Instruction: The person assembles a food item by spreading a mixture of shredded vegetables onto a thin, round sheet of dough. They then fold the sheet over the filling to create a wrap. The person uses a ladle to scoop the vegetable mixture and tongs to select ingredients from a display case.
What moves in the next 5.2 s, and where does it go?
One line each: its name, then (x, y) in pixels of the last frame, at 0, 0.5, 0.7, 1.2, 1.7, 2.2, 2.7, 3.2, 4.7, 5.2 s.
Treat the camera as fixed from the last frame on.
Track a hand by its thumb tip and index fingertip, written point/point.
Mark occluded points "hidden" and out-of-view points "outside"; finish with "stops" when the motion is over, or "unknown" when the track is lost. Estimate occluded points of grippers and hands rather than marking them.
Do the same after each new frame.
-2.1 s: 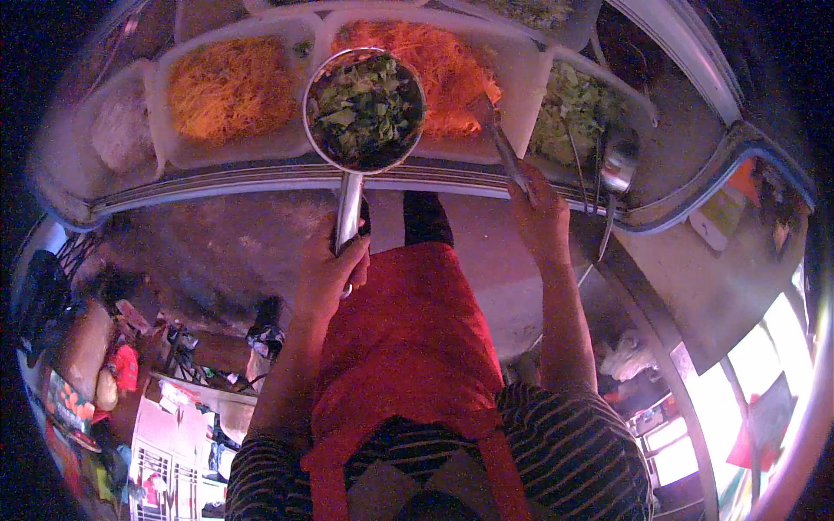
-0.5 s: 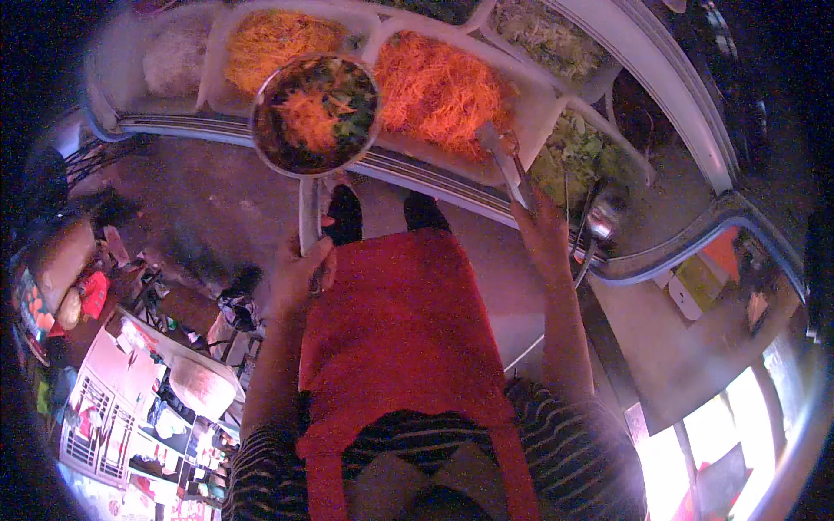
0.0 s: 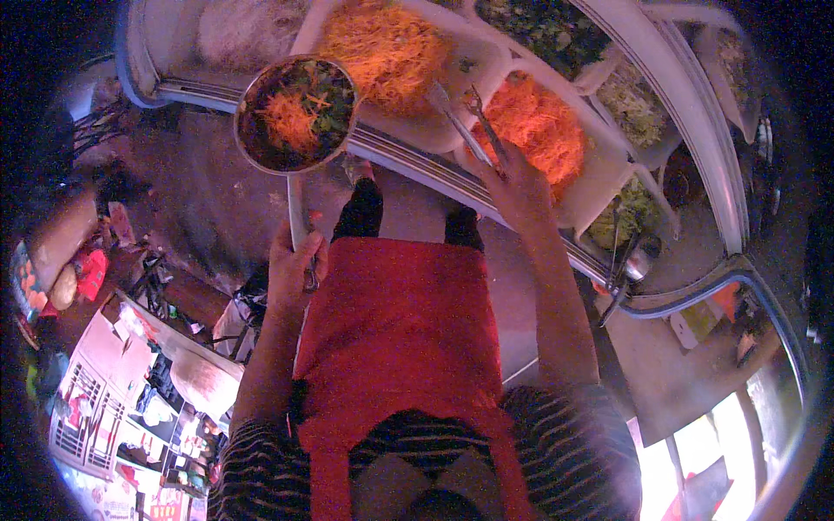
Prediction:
small steel saucepan with long handle: (296, 115) (298, 103) (301, 90) (321, 75) (290, 91) (233, 124) (234, 72) (210, 82) (246, 9) outside
steel tongs with wide slotted tips: (469, 126) (442, 117) (436, 115) (447, 93) (372, 18) (304, 35) (235, 61) (312, 6) outside outside
left hand: (319, 232)/(317, 216) (284, 214)/(285, 198) (286, 201)/(288, 182) (316, 184)/(313, 169) (303, 200)/(300, 184) (267, 218)/(263, 206) (266, 155)/(267, 148) (237, 163)/(242, 155) (266, 76)/(270, 73) (278, 31)/(285, 34)
right hand: (481, 169)/(496, 141) (441, 146)/(457, 133) (441, 146)/(456, 128) (451, 146)/(468, 117) (390, 57)/(406, 23) (320, 40)/(328, 26) (261, 58)/(254, 25) (329, 18)/outside outside outside

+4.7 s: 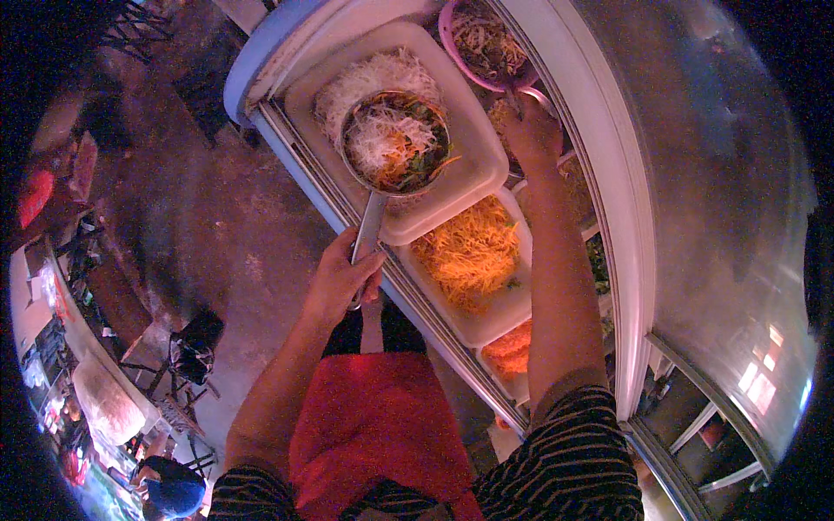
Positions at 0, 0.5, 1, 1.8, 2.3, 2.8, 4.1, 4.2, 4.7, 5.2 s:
small steel saucepan with long handle: (395, 143) (433, 115) (452, 210) (467, 253) (477, 263) (496, 306) (478, 349) (481, 350) (474, 347) (504, 357)
steel tongs with wide slotted tips: (512, 99) (501, 153) (564, 260) (553, 255) (531, 329) (523, 377) (512, 405) (505, 405) (508, 389) (513, 389)
left hand: (384, 253)/(379, 240) (417, 213)/(410, 207) (400, 315)/(400, 296) (418, 337)/(415, 324) (413, 336)/(412, 323) (423, 371)/(422, 359) (424, 411)/(420, 400) (426, 410)/(422, 400) (420, 404)/(413, 400) (446, 411)/(444, 398)
right hand: (502, 101)/(519, 94) (509, 195)/(524, 172) (554, 272)/(569, 257) (550, 274)/(560, 263) (516, 367)/(540, 350) (499, 413)/(526, 400) (502, 434)/(514, 421) (502, 436)/(515, 423) (497, 411)/(508, 403) (495, 408)/(507, 402)

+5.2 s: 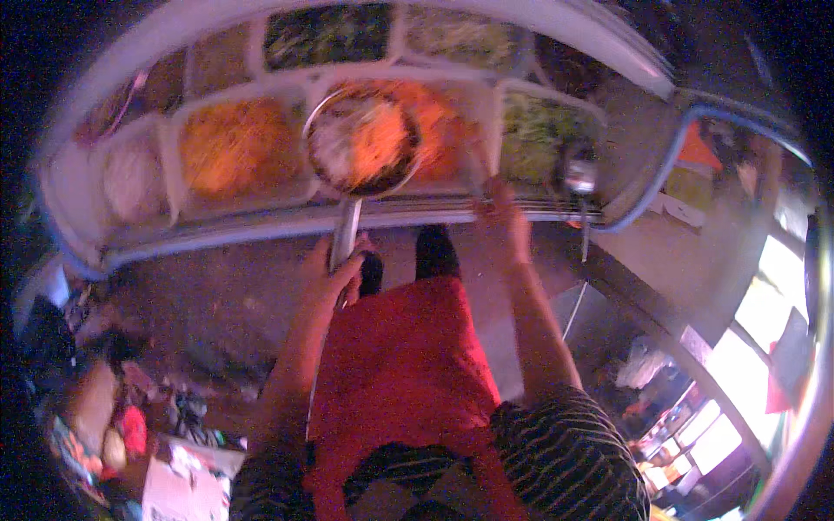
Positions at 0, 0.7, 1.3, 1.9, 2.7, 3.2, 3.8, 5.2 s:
small steel saucepan with long handle: (362, 142) (381, 126) (434, 122) (459, 94) (458, 84) (472, 82) (499, 72) (585, 16)
small metal sauce ladle: hidden (520, 63) (515, 59) (525, 53) (538, 48) (533, 50) (563, 53) hidden
left hand: (361, 257)/(355, 245) (386, 252)/(379, 237) (435, 234)/(426, 224) (456, 196)/(445, 189) (454, 192)/(446, 182) (466, 179)/(455, 171) (494, 166)/(484, 156) (599, 120)/(579, 110)
right hand: (474, 202)/(490, 183) (524, 97)/(531, 85) (522, 77)/(522, 69) (554, 94)/(549, 81) (556, 89)/(551, 83) (552, 97)/(550, 86) (599, 112)/(593, 97) outside

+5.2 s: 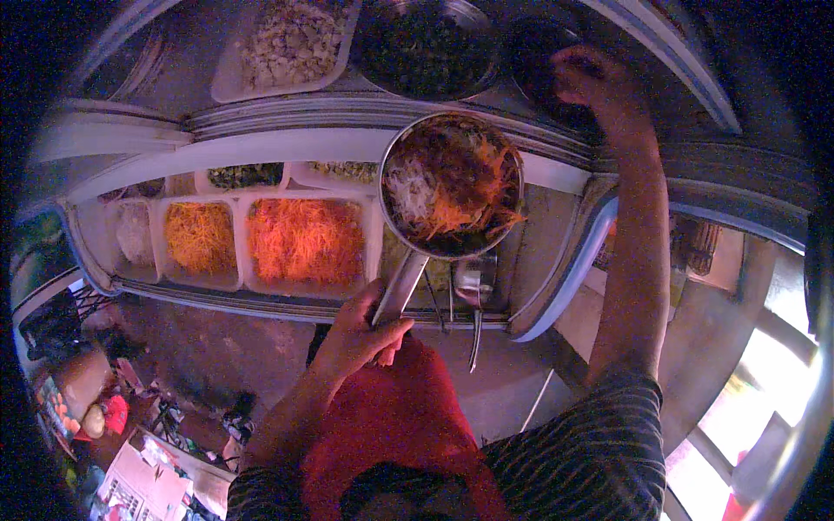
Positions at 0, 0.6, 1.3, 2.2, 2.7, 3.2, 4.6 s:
small steel saucepan with long handle: (452, 185) (452, 187) (320, 224) (335, 305) (338, 449) outside hidden
left hand: (408, 323)/(400, 307) (414, 329)/(409, 311) (309, 345)/(307, 327) (284, 380)/(286, 358) (232, 464)/(244, 438) (182, 519)/(216, 495) outside/(324, 508)
right hand: (559, 71)/(555, 65) (508, 162)/(498, 142) (448, 301)/(451, 298) (399, 440)/(402, 441) (339, 486)/(338, 482) (262, 466)/(259, 462) (268, 463)/(266, 460)

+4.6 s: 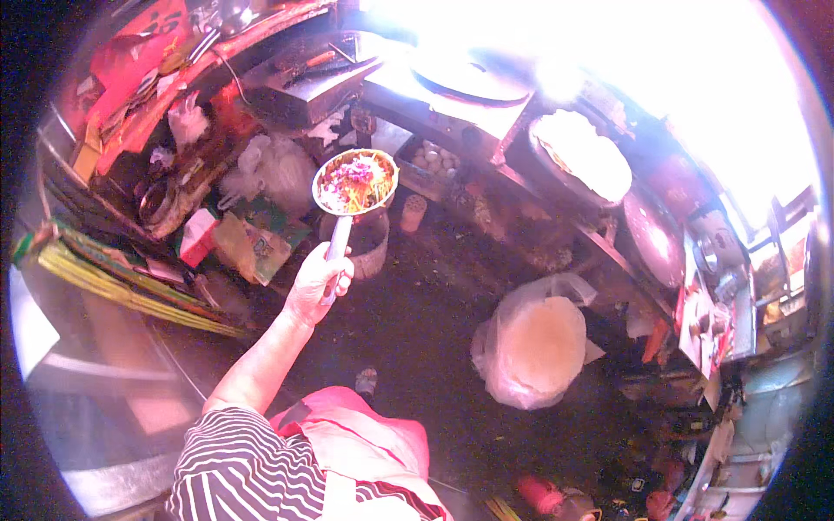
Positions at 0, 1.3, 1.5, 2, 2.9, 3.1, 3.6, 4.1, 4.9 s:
small steel saucepan with long handle: (356, 182) (336, 302) (336, 302) (336, 302) hidden hidden hidden hidden hidden
small steel saucepan with long handle: (368, 213) (368, 213) (368, 213) (368, 213) (368, 213) (368, 213) (368, 213) (181, 483) outside
left hand: (346, 265)/(348, 254) (327, 263)/(333, 255) (366, 398)/(373, 403) outside outside outside outside outside outside
right hand: (455, 478)/(452, 478) (539, 422)/(537, 419) (539, 408)/(537, 405) (489, 451)/(488, 449) outside outside (212, 508)/(217, 503) (204, 507)/(207, 505) (196, 488)/(190, 476)

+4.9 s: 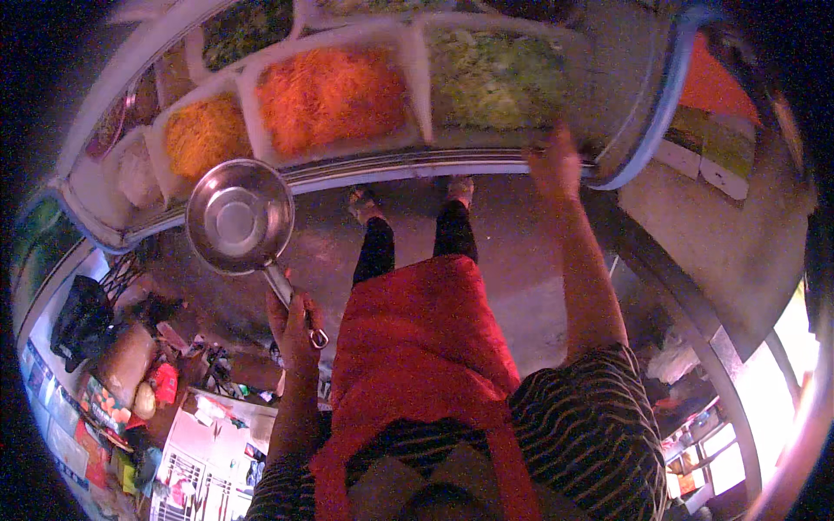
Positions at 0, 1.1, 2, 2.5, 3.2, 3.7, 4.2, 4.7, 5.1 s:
small steel saucepan with long handle: (240, 216) (226, 171) (419, 43) (423, 37) (423, 17) outside (413, 1) outside outside
steel tongs with wide slotted tips: hidden (517, 79) (533, 65) (551, 70) outside outside outside outside outside
left hand: (299, 296)/(288, 274) (267, 257)/(263, 235) (414, 137)/(413, 128) (421, 133)/(419, 133) (442, 115)/(436, 109) (450, 86)/(444, 86) (447, 92)/(437, 89) (452, 78)/(447, 81) (436, 90)/(434, 84)
right hand: (524, 142)/(554, 114) (514, 114)/(540, 93) (544, 114)/(561, 84) (562, 103)/(572, 79) outside (512, 17)/outside outside (521, 4)/outside outside

